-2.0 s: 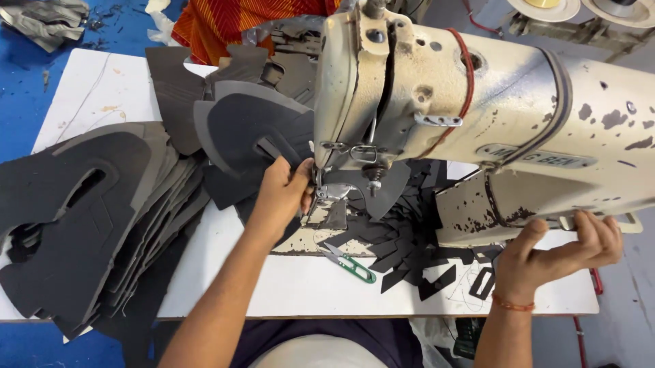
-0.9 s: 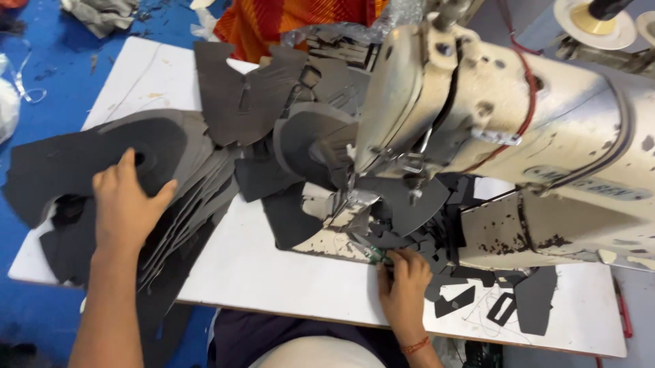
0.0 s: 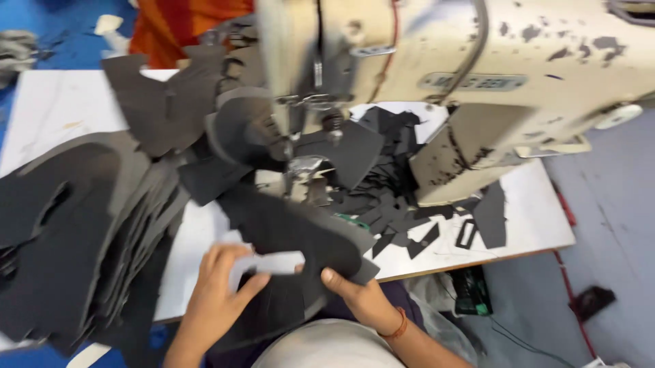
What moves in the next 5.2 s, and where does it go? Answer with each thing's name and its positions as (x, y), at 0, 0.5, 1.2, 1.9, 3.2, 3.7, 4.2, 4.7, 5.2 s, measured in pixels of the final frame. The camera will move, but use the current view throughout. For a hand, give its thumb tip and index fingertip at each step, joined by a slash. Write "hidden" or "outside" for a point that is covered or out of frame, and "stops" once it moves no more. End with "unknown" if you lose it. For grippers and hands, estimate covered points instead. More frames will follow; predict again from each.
black shoe upper with grey edge: (292, 256) (277, 243) (299, 226) (295, 237) (312, 240) (273, 153) (290, 143) (288, 150) (301, 153)
small black trim strip: hidden hidden (430, 191) (315, 264) (324, 256) (284, 192) stops
left hand: (265, 275)/(252, 254) (247, 279)/(244, 274) (292, 252)/(289, 253) (302, 272)/(304, 259) (320, 269)/(321, 260) (285, 163)/(283, 160) (286, 160)/(290, 160) (283, 158)/(286, 155) (288, 162)/(287, 157)
right hand: (322, 271)/(312, 256) (415, 218)/(413, 210) (440, 199)/(442, 190) (319, 275)/(317, 250) (336, 266)/(341, 256) (307, 179)/(304, 162) (310, 173)/(298, 151) (309, 175)/(297, 152) (479, 150)/(510, 146)

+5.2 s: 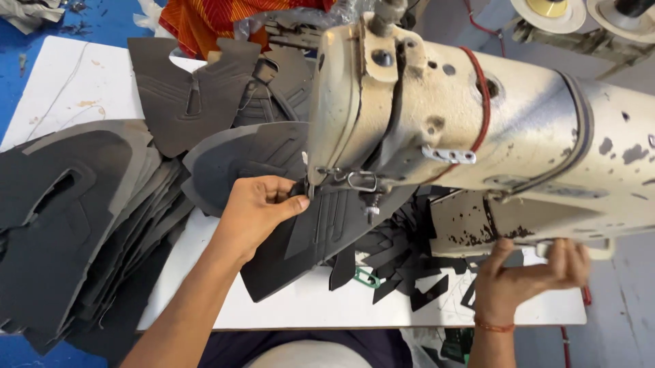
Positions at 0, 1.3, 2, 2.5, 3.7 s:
black shoe upper with grey edge: (325, 220) (304, 226) (292, 200) (285, 198) (296, 173)
small black trim strip: (300, 230) (301, 215) (291, 164) (283, 152) hidden
left hand: (304, 200)/(304, 191) (303, 208)/(303, 203) (299, 174)/(301, 164) (297, 182)/(298, 165) (298, 169)/(288, 165)
right hand: (525, 229)/(564, 235) (316, 220)/(329, 193) (320, 187)/(327, 185) (319, 197)/(330, 184) (310, 215)/(320, 185)

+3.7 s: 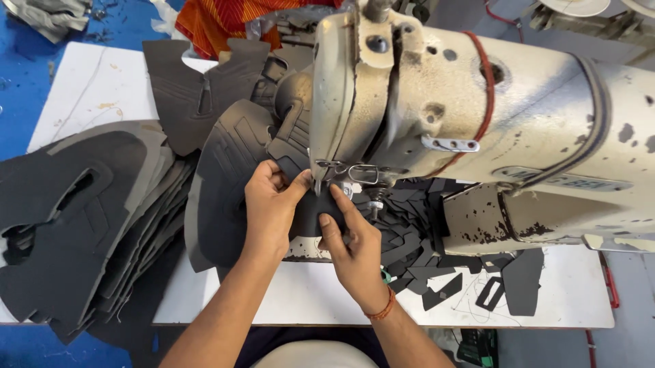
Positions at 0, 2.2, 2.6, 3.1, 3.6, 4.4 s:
black shoe upper with grey edge: (225, 184) hidden (227, 104) stops
black shoe upper with grey edge: (307, 174) (281, 197) (288, 212) (289, 243) (292, 239) (286, 230)
green thread snips: (385, 275) (350, 258) stops
right hand: (322, 219)/(333, 188) (346, 262)/(357, 254) (359, 245)/(359, 234) (328, 221)/(330, 198) (331, 212)/(331, 189) (336, 228)/(333, 207)

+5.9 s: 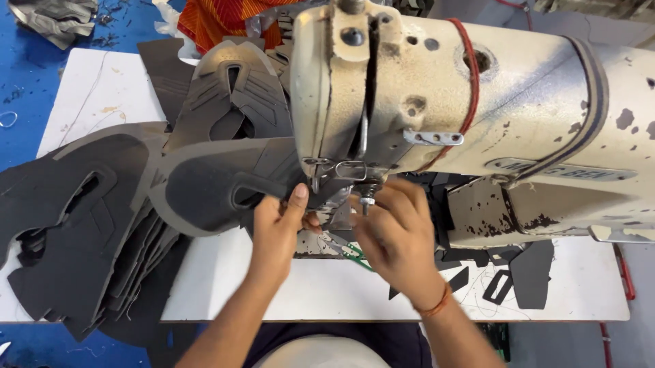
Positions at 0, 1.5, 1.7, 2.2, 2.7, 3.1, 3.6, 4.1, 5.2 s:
black shoe upper with grey edge: (251, 184) (257, 135) (253, 149) (236, 132) (252, 162) stops
black shoe upper with grey edge: (77, 210) (77, 210) (77, 210) (77, 210) (74, 196) (280, 237) (300, 293) (328, 277) (338, 297)
small black trim strip: hidden hidden hidden hidden hidden hidden hidden (313, 307) (323, 324)
left hand: (308, 189)/(316, 204) (308, 175)/(315, 163) (303, 181)/(306, 180) (243, 150)/(236, 142) (132, 205)/(83, 175) (286, 322)/(273, 265) (267, 322)/(266, 310) (303, 309)/(305, 293) (313, 334)/(302, 321)
right hand: (353, 214)/(355, 200) (515, 227)/(559, 236) (549, 230)/(589, 240) (311, 287)/(311, 269) (327, 267)/(325, 255) (295, 310)/(295, 268) (408, 241)/(422, 231) (348, 333)/(347, 322) (333, 340)/(342, 325)

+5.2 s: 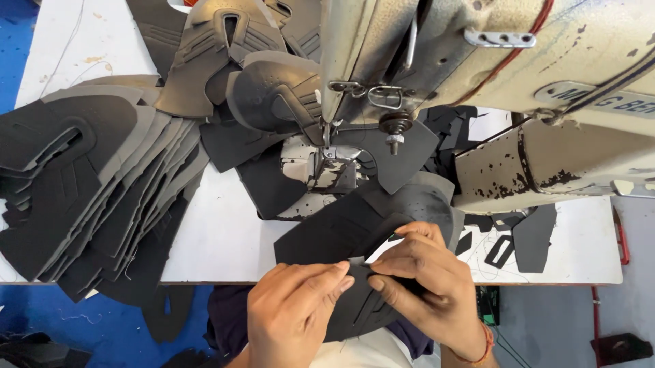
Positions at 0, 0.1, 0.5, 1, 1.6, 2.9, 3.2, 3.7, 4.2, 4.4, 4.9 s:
black shoe upper with grey edge: (363, 250) (367, 248) (366, 250) (421, 239) (333, 203) (328, 197) (330, 194) (339, 181) (324, 182) (324, 181) (327, 175)
small black trim strip: (360, 269) (364, 267) (364, 270) (408, 258) (328, 200) (324, 194) (322, 193) (322, 186) (319, 176) (320, 178) (321, 161)
left hand: (349, 279)/(340, 265) (346, 285)/(344, 264) (347, 287)/(339, 251) (390, 266)/(388, 256) (328, 163)/(326, 168) (324, 156)/(325, 152) (327, 163)/(327, 154) (324, 155)/(321, 147) (324, 150)/(323, 146) (324, 154)/(325, 145) (325, 163)/(323, 155)
right hand: (370, 285)/(380, 269) (375, 283)/(384, 267) (378, 282)/(384, 269) (411, 277)/(418, 261) (351, 183)/(346, 161) (349, 175)/(347, 154) (393, 185)/(394, 169) (533, 198)/(558, 199) (329, 188)/(347, 165) (330, 192)/(348, 166) (337, 179)/(349, 149)

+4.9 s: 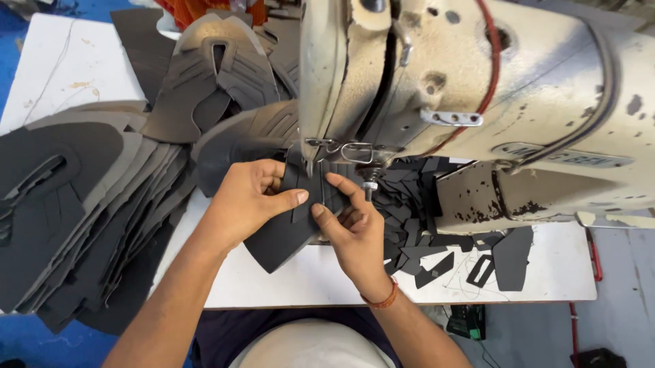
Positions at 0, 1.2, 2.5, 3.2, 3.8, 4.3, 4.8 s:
black shoe upper with grey edge: (251, 138) (251, 138) (251, 138) (251, 138) (218, 297) (81, 92) (210, 39)
black shoe upper with grey edge: (307, 204) (305, 190) (296, 160) (273, 150) (253, 195) (253, 195) (278, 236)
green thread snips: hidden (344, 243) (344, 243) (350, 245) (267, 247) (338, 230) (345, 253)
small black trim strip: (300, 192) (289, 153) (276, 150) hidden hidden hidden hidden
left hand: (304, 195)/(302, 187) (307, 176)/(303, 170) (301, 152)/(297, 155) (237, 162)/(196, 131) (226, 256)/(187, 233) outside (274, 196)/(270, 192)
right hand: (316, 209)/(329, 178) (337, 207)/(346, 193) (327, 198)/(334, 165) (362, 259)/(359, 245) (273, 251)/(279, 272) (335, 244)/(337, 245) (368, 236)/(368, 223)

